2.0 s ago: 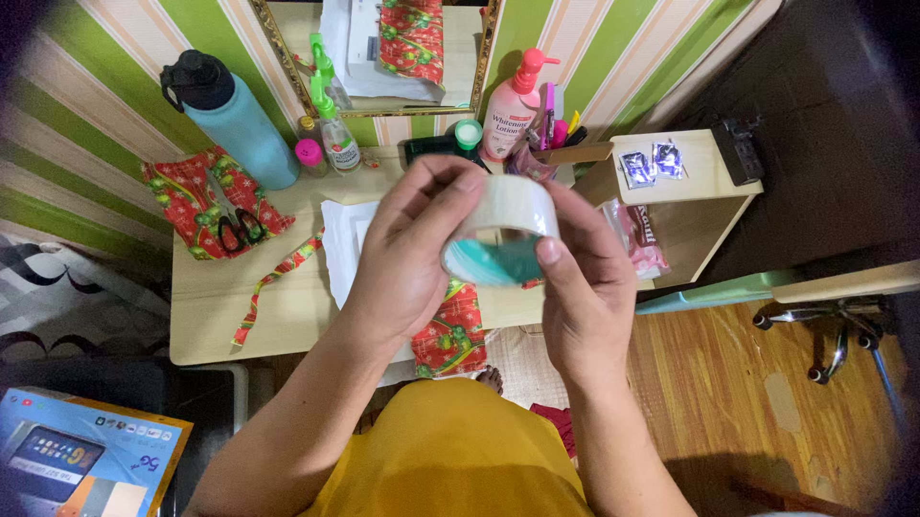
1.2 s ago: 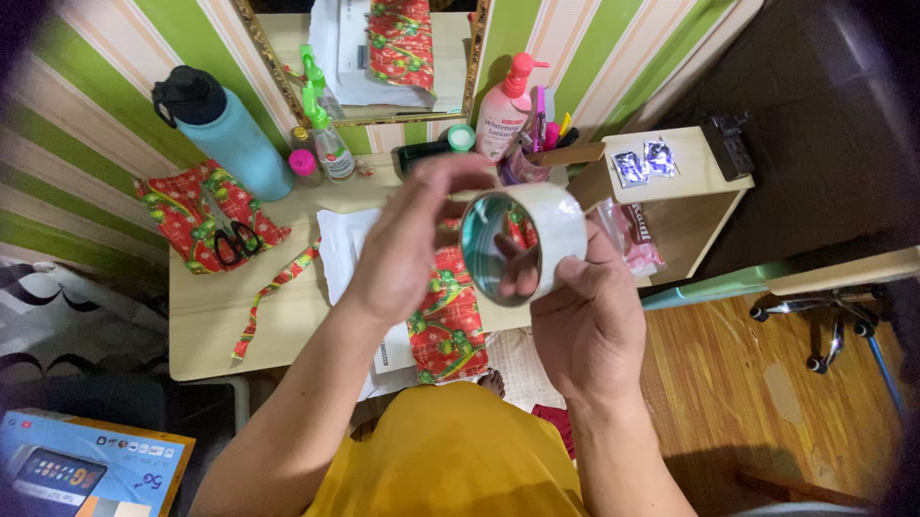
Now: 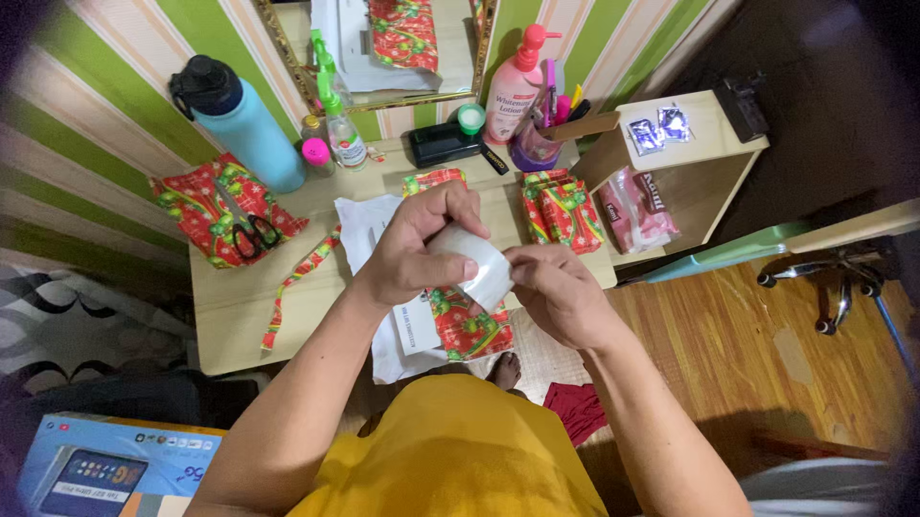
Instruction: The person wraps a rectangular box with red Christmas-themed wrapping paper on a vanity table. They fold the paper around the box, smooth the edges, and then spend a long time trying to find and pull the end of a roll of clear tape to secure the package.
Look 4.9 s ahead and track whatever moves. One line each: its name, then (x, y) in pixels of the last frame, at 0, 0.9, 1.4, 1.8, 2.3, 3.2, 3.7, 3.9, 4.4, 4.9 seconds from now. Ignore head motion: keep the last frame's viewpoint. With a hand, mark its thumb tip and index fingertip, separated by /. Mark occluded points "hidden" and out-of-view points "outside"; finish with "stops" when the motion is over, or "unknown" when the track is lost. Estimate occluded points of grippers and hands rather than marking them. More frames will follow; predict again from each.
roll of clear tape: (470, 267) (530, 252) (549, 238) (559, 234) (593, 241) (547, 256) (537, 260) (537, 253) (555, 257) (557, 259)
left hand: (467, 268)/(471, 238) (533, 242)/(529, 251) (538, 234)/(551, 210) (545, 240)/(550, 191) (580, 267)/(592, 198) (543, 266)/(550, 207) (528, 245)/(540, 215) (528, 241)/(535, 212) (540, 251)/(560, 232) (530, 252)/(539, 248)
right hand: (522, 279)/(489, 281) (545, 227)/(556, 246) (577, 183)/(553, 205) (624, 164)/(578, 161) (658, 182)/(627, 201) (611, 203)/(559, 229) (582, 218)/(550, 227) (571, 210)/(555, 207) (593, 214)/(580, 242) (596, 212)/(569, 234)

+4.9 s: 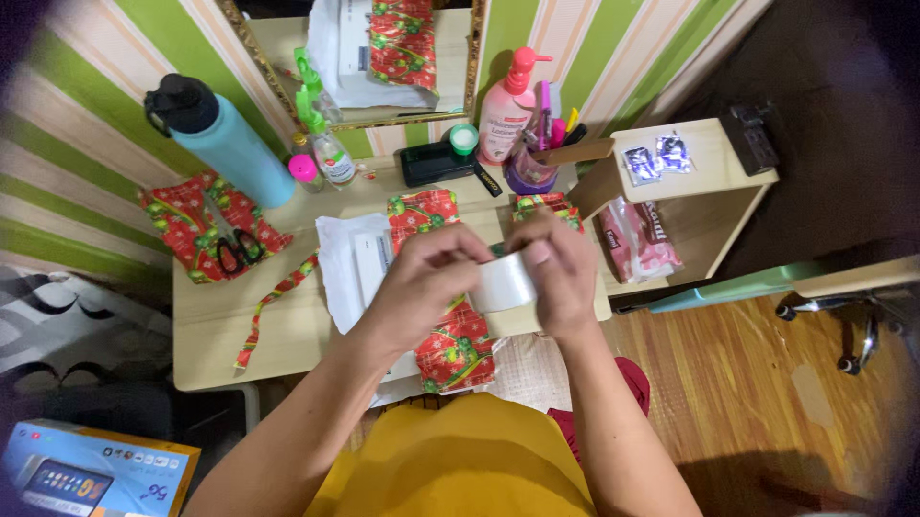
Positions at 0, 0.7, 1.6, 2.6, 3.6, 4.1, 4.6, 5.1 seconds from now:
roll of clear tape: (503, 281) (507, 300) (517, 301) (519, 301) (517, 305) (510, 300) (516, 300) (509, 302)
left hand: (480, 273)/(489, 268) (485, 289)/(507, 285) (495, 282)/(517, 287) (482, 286)/(524, 286) (491, 290)/(526, 285) (495, 289)/(513, 291) (499, 289)/(519, 292) (503, 288)/(503, 297)
right hand: (535, 236)/(516, 256) (536, 244)/(544, 284) (551, 246)/(537, 274) (550, 244)/(532, 274) (557, 241)/(531, 276) (555, 249)/(523, 270) (559, 247)/(539, 283) (537, 256)/(541, 282)

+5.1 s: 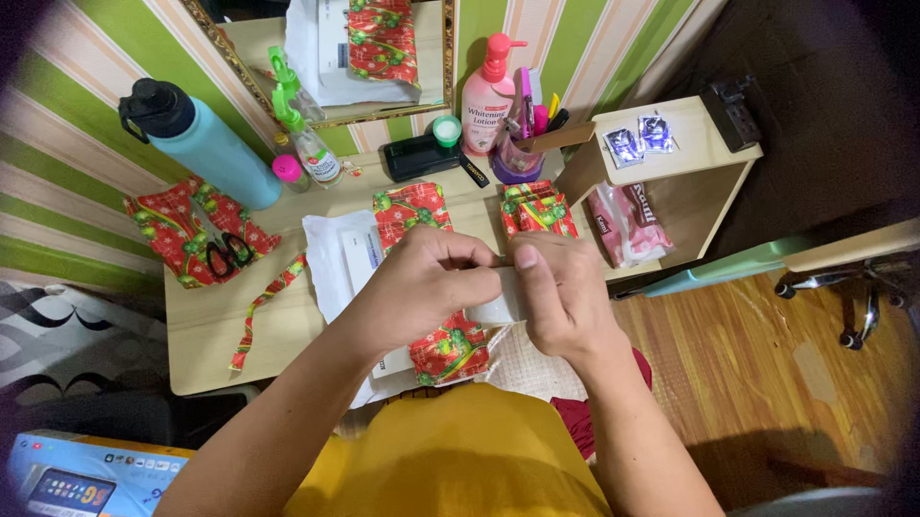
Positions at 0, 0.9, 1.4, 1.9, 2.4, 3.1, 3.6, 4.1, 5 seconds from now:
roll of clear tape: (497, 297) (516, 290) (494, 259) (473, 231) (474, 218) (503, 248) (523, 283) (518, 293) (527, 280)
left hand: (492, 284)/(492, 293) (498, 323)/(511, 294) (494, 306)/(505, 249) (481, 265)/(477, 216) (464, 271)/(462, 232) (469, 262)/(484, 258) (470, 289)/(507, 277) (475, 289)/(514, 282) (474, 279)/(515, 270)
right hand: (522, 249)/(529, 275) (578, 236)/(549, 279) (555, 230)/(559, 216) (510, 266)/(516, 240) (547, 232)/(533, 224) (599, 190)/(550, 182) (565, 219)/(535, 251) (557, 241)/(523, 259) (563, 216)/(545, 243)

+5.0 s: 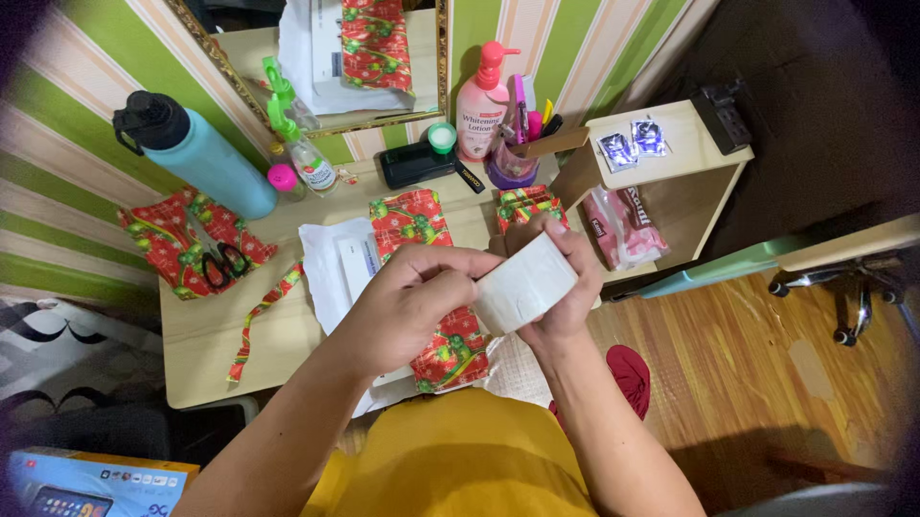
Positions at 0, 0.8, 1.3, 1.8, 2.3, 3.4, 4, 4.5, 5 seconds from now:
roll of clear tape: (523, 286) (493, 284) (487, 290) (483, 292) (481, 274) (499, 288) (530, 309) (469, 325) (463, 326)
left hand: (471, 286)/(511, 276) (472, 269)/(497, 275) (468, 269)/(491, 280) (466, 271)/(480, 286) (437, 241)/(464, 244) (462, 269)/(500, 270) (497, 317)/(532, 308) (471, 331)/(466, 321) (470, 336)/(466, 324)
right hand: (558, 222)/(540, 249) (546, 225)/(512, 253) (543, 233)/(502, 264) (519, 253)/(496, 268) (521, 205)/(485, 232) (542, 218)/(506, 243) (595, 264)/(546, 273) (498, 317)/(494, 324) (500, 318)/(493, 328)

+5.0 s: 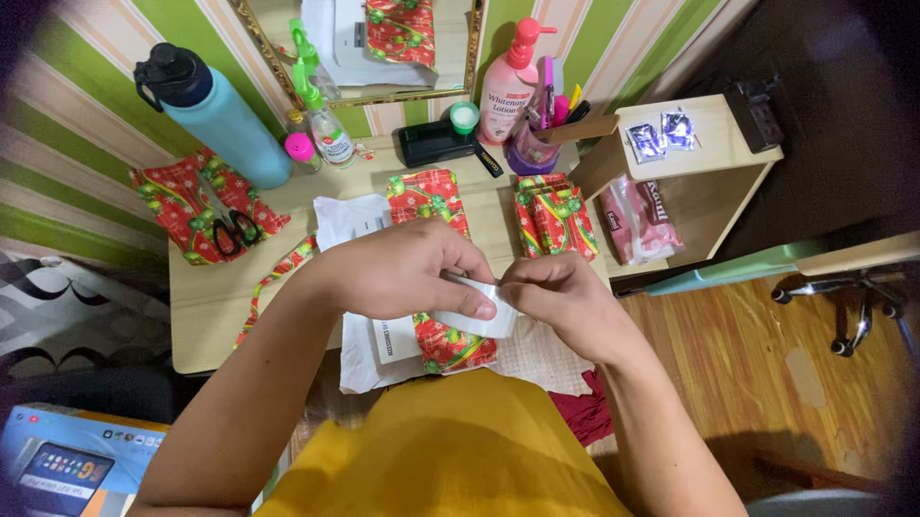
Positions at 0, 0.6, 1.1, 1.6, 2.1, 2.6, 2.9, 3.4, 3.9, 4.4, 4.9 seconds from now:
roll of clear tape: (477, 306) (477, 299) (475, 299) (473, 302) (472, 300) (481, 299) (501, 288) (508, 284) (509, 285) (511, 288) (514, 281)
left hand: (487, 316)/(481, 304) (486, 318)/(484, 298) (481, 318)/(480, 296) (475, 320)/(478, 296) (478, 319)/(480, 296) (484, 310)/(489, 294) (507, 267)/(511, 273) (506, 264)/(515, 269) (503, 267)/(519, 270) (502, 263)/(520, 268) (500, 288)/(522, 272)
right hand: (514, 300)/(506, 311) (508, 295)/(499, 303) (503, 299)/(493, 299) (509, 298)/(495, 308) (514, 298)/(495, 300) (512, 279)/(509, 299) (544, 235)/(537, 283) (550, 226)/(548, 277) (554, 226)/(543, 273) (561, 228)/(531, 273) (561, 224)/(533, 270)

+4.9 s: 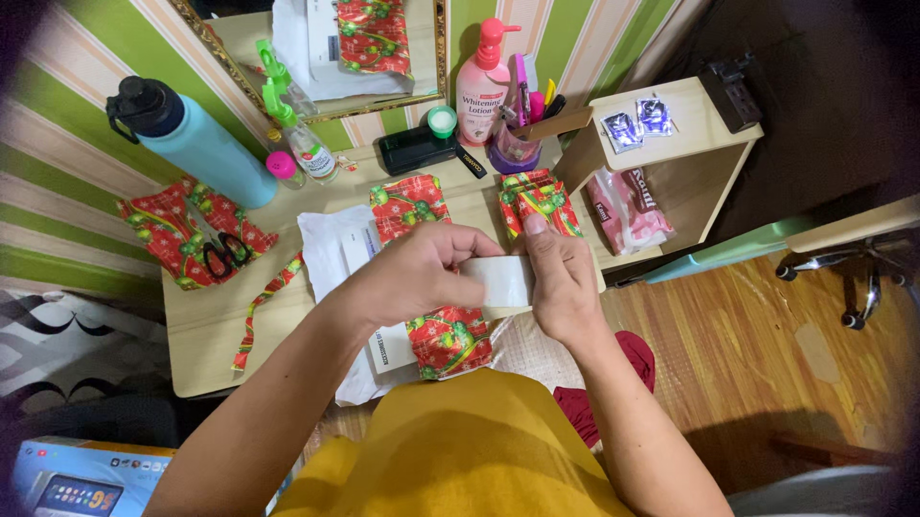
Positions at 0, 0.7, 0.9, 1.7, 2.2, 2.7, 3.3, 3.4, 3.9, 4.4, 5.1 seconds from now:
roll of clear tape: (496, 283) (519, 271) (526, 279) (520, 283) (526, 285) (526, 287) (525, 291) (517, 289) (529, 283) (524, 294) (520, 286)
left hand: (483, 292)/(505, 274) (480, 287)/(508, 258) (481, 284)/(513, 268) (486, 272)/(517, 271) (498, 274)/(526, 271) (504, 279)/(531, 273) (507, 280)/(531, 277) (507, 279)/(522, 280) (498, 280)/(517, 275) (490, 296)/(528, 283) (497, 285)/(524, 275)
right hand: (537, 223)/(516, 270) (589, 203)/(550, 236) (596, 209)/(553, 249) (595, 209)/(541, 257) (599, 215)/(543, 264) (591, 217)/(539, 266) (586, 224)/(540, 274) (570, 234)/(540, 277) (585, 215)/(549, 261) (583, 220)/(548, 270) (577, 224)/(541, 275)

